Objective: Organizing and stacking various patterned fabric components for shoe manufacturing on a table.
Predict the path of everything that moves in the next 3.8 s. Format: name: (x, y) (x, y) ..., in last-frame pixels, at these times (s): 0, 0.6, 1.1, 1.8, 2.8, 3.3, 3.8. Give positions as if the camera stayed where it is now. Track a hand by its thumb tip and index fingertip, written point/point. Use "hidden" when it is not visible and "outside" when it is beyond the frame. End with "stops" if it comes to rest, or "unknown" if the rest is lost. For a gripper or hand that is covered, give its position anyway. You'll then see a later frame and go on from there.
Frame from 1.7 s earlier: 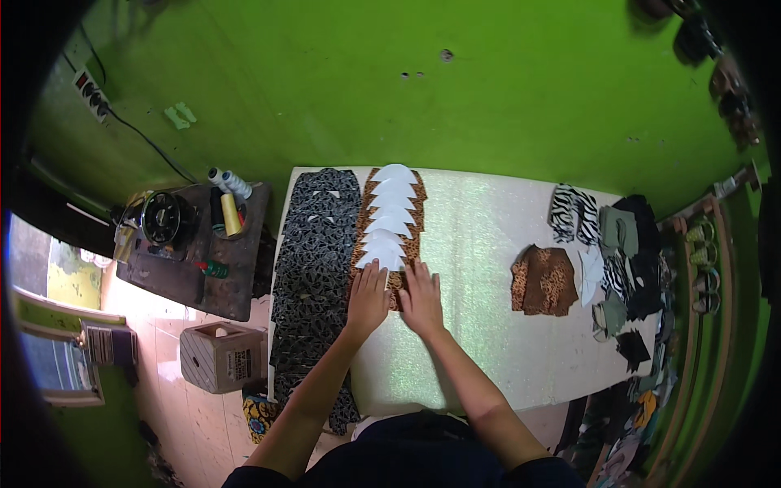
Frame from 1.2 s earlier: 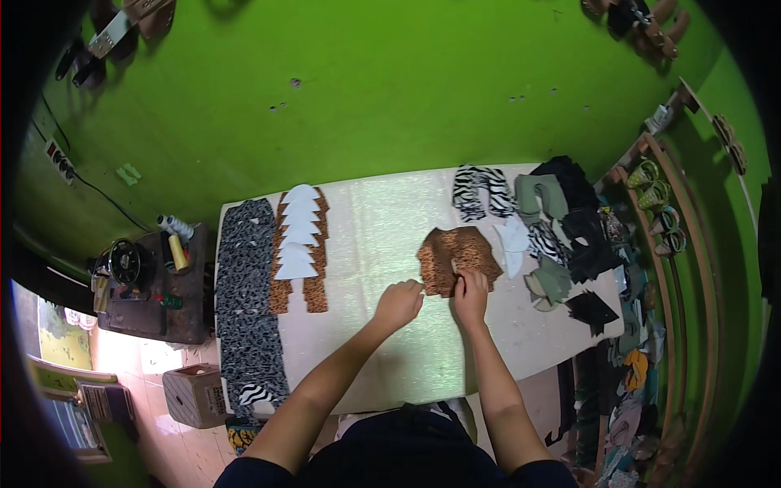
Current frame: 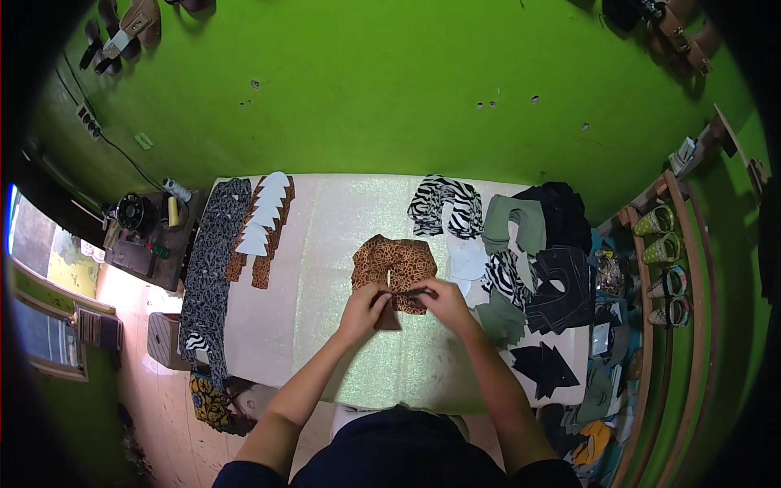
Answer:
leopard-print U-shaped fabric piece: (393, 305) (432, 339) (437, 346) (432, 353) (432, 353) (432, 353) (432, 367)
white half-moon piece: hidden hidden (469, 262) (470, 258) (406, 345) (414, 330) (415, 325)
left hand: (389, 296)/(387, 291) (390, 326)/(389, 310) (440, 312)/(443, 301) (443, 301)/(442, 288) (388, 345)/(397, 343) (395, 335)/(399, 330) (396, 333)/(393, 328)
right hand: (418, 296)/(414, 288) (444, 327)/(449, 319) (458, 281)/(464, 272) (465, 274)/(461, 270) (425, 364)/(425, 344) (424, 338)/(424, 337) (431, 332)/(437, 329)

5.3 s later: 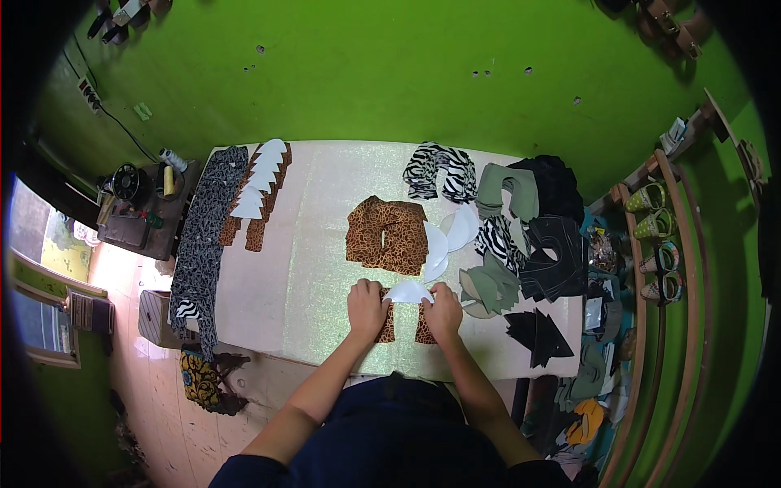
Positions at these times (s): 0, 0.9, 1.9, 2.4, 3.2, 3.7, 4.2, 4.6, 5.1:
leopard-print U-shaped fabric piece: (423, 327) (423, 313) (424, 322) (378, 327) (293, 310) (244, 260) (250, 245) (245, 243) (248, 249)
white half-moon piece: (408, 292) (408, 292) (407, 293) (379, 303) (280, 283) (238, 237) (247, 219) stops
left hand: (385, 300)/(380, 290) (390, 322)/(387, 297) unknown
right hand: (425, 298)/(435, 289) (416, 321)/(432, 297) (426, 296)/(432, 290) (399, 304)/(398, 292) (310, 288)/(313, 286) (266, 247)/(272, 247) (276, 233)/(283, 231) (271, 235)/(276, 226) (261, 256)/(264, 237)

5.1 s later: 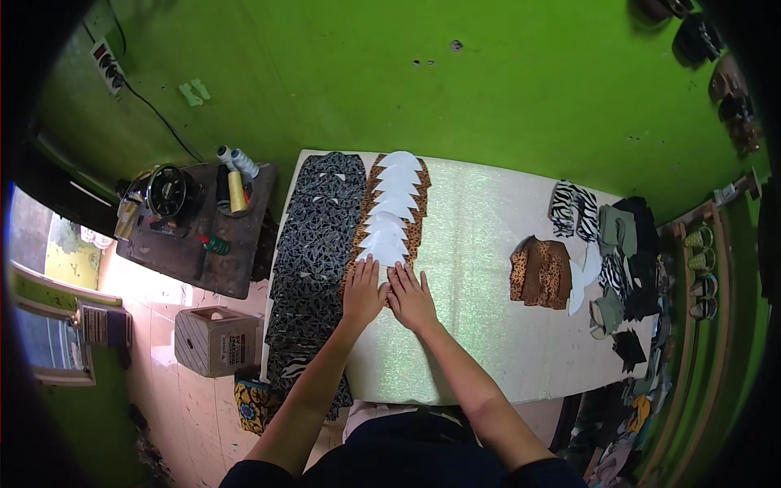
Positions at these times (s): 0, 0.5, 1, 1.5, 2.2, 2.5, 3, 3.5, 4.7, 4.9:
leopard-print U-shaped fabric piece: hidden (542, 265) (536, 261) (538, 270) (548, 273) (551, 279) (556, 336) (548, 342) (556, 337) (556, 338)
left hand: (386, 284)/(375, 262) (479, 290)/(476, 282) (517, 279)/(510, 275) (526, 280)/(525, 281) (522, 272)/(507, 266) (529, 274)/(529, 274) (539, 328)/(541, 321) (523, 330)/(515, 328) (541, 318)/(539, 310) (540, 319)/(538, 312)
right hand: (392, 294)/(393, 271) (530, 286)/(536, 272) (546, 276)/(558, 266) (540, 278)/(541, 269) (561, 279)/(559, 279) (549, 305)/(547, 294) (558, 336)/(553, 329) (545, 334)/(542, 325) (559, 282)/(566, 276) (567, 278)/(571, 278)

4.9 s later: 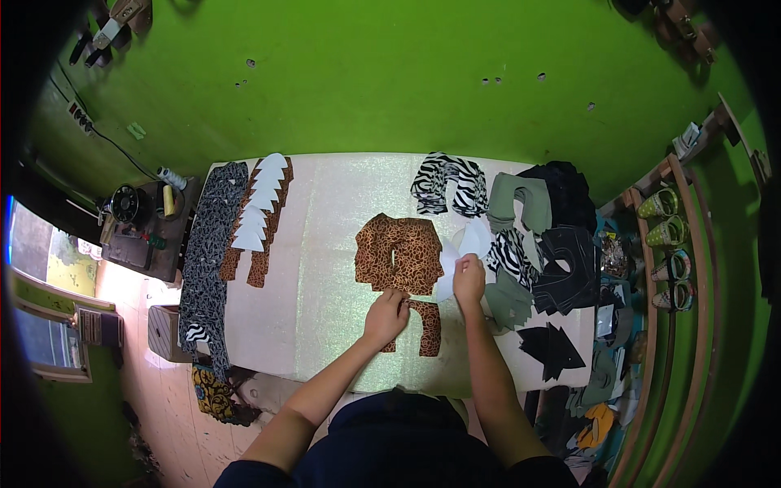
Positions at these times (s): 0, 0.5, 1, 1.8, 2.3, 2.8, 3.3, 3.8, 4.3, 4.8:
white half-moon piece: (450, 260) (419, 320) (409, 309) stops
left hand: (405, 305)/(406, 297) (404, 319)/(403, 315) (391, 314)/(389, 312) (390, 307)/(385, 306) (387, 313)/(382, 311) stops
right hand: (457, 261)/(464, 260) (431, 311)/(428, 306) (426, 320)/(429, 323) (432, 315)/(438, 319) (431, 314)/(436, 318) (429, 316)/(436, 319) (430, 315)/(438, 319) (404, 324)/(403, 308) (416, 330)/(421, 314) (429, 330)/(436, 316)

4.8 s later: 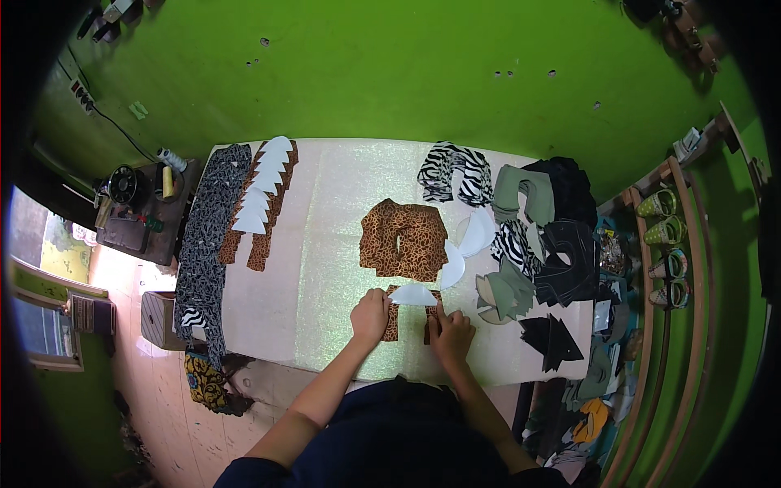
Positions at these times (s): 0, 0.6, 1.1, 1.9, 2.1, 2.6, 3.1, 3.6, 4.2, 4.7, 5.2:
leopard-print U-shaped fabric piece: (432, 318) (430, 323) (433, 321) (424, 323) (432, 321) (390, 319) (406, 321) (320, 308) (269, 266) (261, 260) (258, 255)
white half-moon piece: (412, 294) (411, 294) (411, 292) (408, 292) (412, 291) (395, 296) (379, 292) (294, 285) (253, 238) stops
left hand: (390, 300)/(383, 299) (388, 300)/(378, 295) (388, 301)/(378, 298) (388, 297)/(377, 289) (389, 298)/(379, 290) (392, 298)/(380, 275) (361, 299)/(364, 297) (284, 294)/(288, 295) (243, 245)/(245, 241) (239, 239)/(240, 232) (257, 259)/(256, 239)
right hand: (432, 319)/(439, 305) (435, 302)/(445, 298) (436, 302)/(443, 301) (431, 302)/(436, 300) (432, 296)/(441, 291) (418, 299)/(420, 292) (408, 299)/(410, 291) (329, 290)/(330, 289) (281, 251)/(284, 250) (281, 248)/(291, 239) (261, 263)/(272, 240)

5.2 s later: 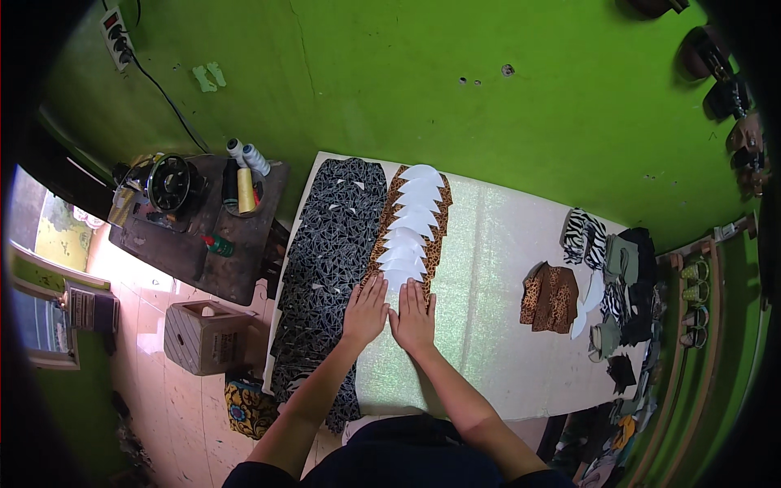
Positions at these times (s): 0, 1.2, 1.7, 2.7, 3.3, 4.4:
leopard-print U-shaped fabric piece: (400, 305) (414, 317) stops
leopard-print U-shaped fabric piece: (555, 296) (559, 297) (566, 295) (549, 354) (551, 355) (548, 365)
white half-moon piece: (580, 320) (580, 320) (580, 320) (580, 320) (574, 315) (550, 347)
left hand: (387, 305)/(384, 281) (537, 289)/(538, 276) (546, 298)/(550, 292) (519, 337)/(520, 329) (525, 341)/(524, 330) (526, 354)/(519, 354)
right hand: (392, 310)/(406, 285) (556, 321)/(555, 317) (565, 306)/(567, 294) (550, 340)/(548, 334) (562, 318)/(575, 311) (545, 352)/(542, 353)

